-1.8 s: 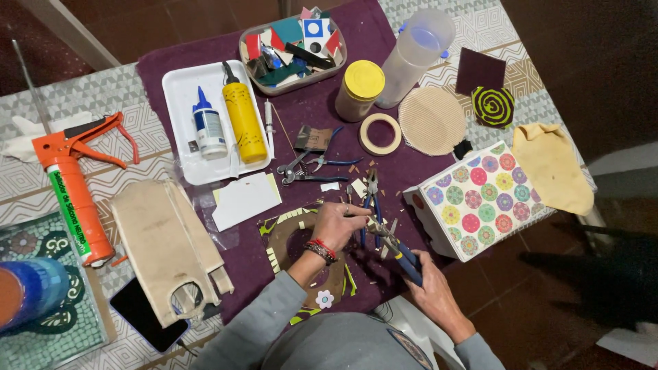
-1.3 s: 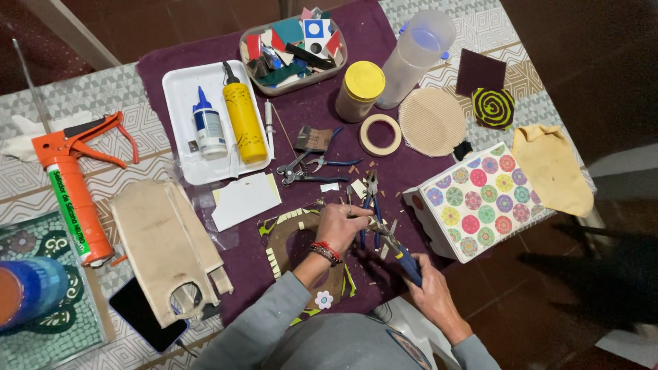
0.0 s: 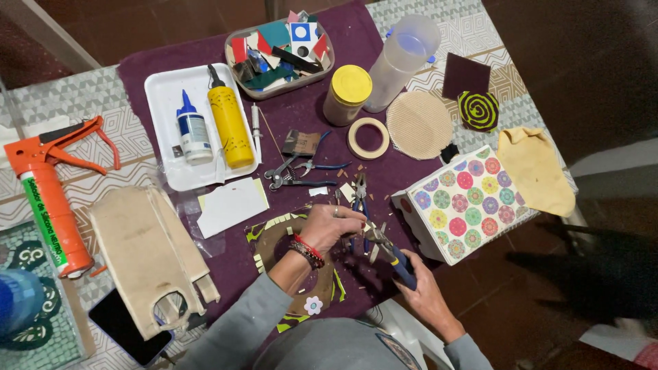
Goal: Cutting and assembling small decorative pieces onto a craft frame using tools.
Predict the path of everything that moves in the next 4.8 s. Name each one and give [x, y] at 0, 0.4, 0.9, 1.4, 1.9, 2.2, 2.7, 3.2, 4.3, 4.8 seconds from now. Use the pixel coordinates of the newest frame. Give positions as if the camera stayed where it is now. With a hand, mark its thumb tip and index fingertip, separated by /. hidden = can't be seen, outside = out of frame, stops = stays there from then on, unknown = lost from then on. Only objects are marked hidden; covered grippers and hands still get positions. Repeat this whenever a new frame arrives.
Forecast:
tile nippers with blue and yellow handles: [392, 255] [392, 255] [392, 255] [393, 257] [394, 256] [393, 257] [393, 258] [402, 250] [391, 240] [391, 240]
tiny cream tile piece: [367, 225] [365, 223] [363, 225] [364, 224] [365, 225] [365, 225] [365, 226] hidden hidden [325, 256]
left hand: [360, 228]/[362, 219] [359, 225]/[361, 218] [358, 226]/[360, 218] [360, 224]/[361, 217] [359, 225]/[361, 218] [358, 225]/[360, 219] [359, 227]/[359, 220] [339, 228]/[345, 217] [319, 266]/[324, 258] [316, 259]/[318, 262]
right hand: [396, 282]/[397, 254] [396, 283]/[397, 253] [396, 278]/[395, 259] [394, 278]/[395, 258] [395, 278]/[394, 260] [394, 279]/[392, 263] [392, 282]/[392, 262] [397, 278]/[415, 264] [380, 277]/[415, 257] [347, 276]/[346, 273]

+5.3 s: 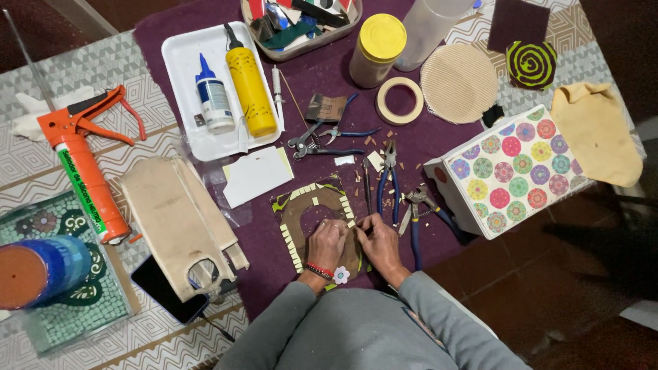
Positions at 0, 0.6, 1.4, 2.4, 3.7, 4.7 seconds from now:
long blue-handled pliers: [389, 176] [389, 176] [389, 176] [389, 176] [392, 162] [417, 147]
left hand: [344, 229]/[341, 236] [343, 224]/[341, 232] [343, 228]/[341, 235] [343, 227]/[340, 234] [330, 152]/[343, 141] [344, 167]/[345, 169]
right hand: [358, 232]/[367, 229] [356, 227]/[365, 226] [357, 225]/[365, 224] [364, 227]/[368, 221] [384, 189]/[384, 184] [418, 170]/[413, 147]

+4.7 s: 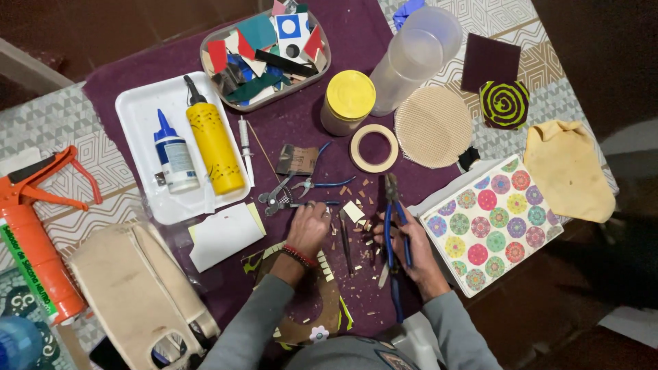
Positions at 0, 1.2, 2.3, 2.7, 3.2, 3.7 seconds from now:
long blue-handled pliers: [395, 214] [400, 206] [403, 218] [390, 213] [385, 209] [383, 205]
left hand: [322, 218]/[324, 220] [322, 221]/[328, 219] [369, 225]/[371, 221] [360, 230]/[351, 212] [337, 221]/[336, 211] [335, 227]/[336, 214]
right hand: [398, 228]/[393, 200] [391, 246]/[404, 213] [392, 253]/[404, 222] [377, 245]/[392, 214] [372, 244]/[385, 215] [372, 241]/[382, 212]

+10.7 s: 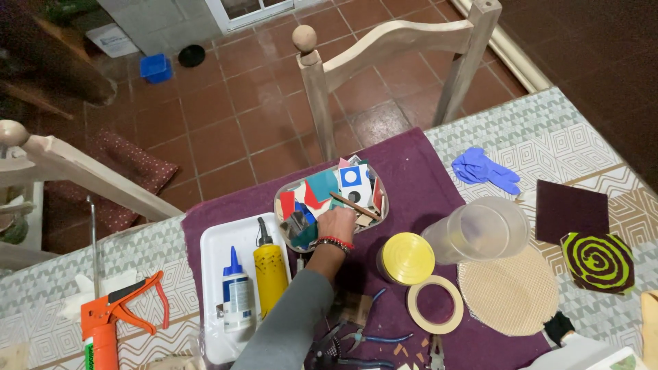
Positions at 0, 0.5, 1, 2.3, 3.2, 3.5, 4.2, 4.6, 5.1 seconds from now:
small cream rectangular tile: hidden hidden [370, 286] outside [407, 367] outside outside outside outside
left hand: [348, 220]/[347, 224] [351, 220]/[346, 220] [361, 286]/[363, 288] outside outside outside outside outside outside

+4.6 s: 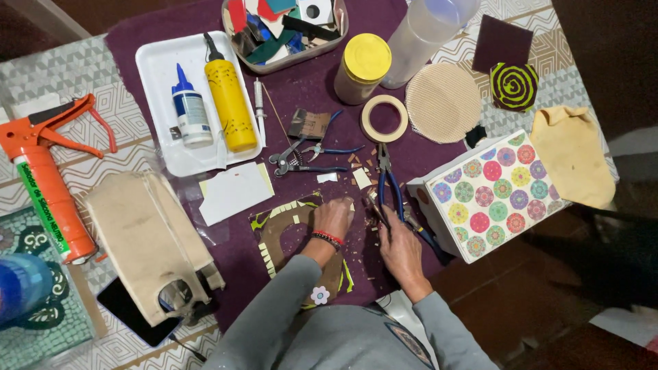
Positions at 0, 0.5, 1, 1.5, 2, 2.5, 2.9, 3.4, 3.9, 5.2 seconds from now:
dark pen-shaped tile scorer: [378, 211] [362, 218] [359, 219] [357, 218] [354, 217] [353, 217] [354, 218] [353, 217] [352, 217] [355, 222]
left hand: [348, 211]/[350, 203] [347, 231]/[352, 206] [352, 228]/[352, 207] [354, 229]/[353, 208] [353, 235]/[354, 227] [357, 233]/[355, 207] [359, 229]/[355, 206] [359, 233]/[355, 207] [354, 236]/[353, 221] [353, 229]/[354, 204]
right hand: [385, 231]/[383, 209] [370, 236]/[365, 222] [372, 229]/[361, 220] [371, 227]/[359, 218] [368, 225]/[357, 218] [372, 223]/[360, 218] [371, 224]/[361, 216] [369, 223]/[361, 215] [370, 223]/[359, 216] [367, 229]/[364, 225]

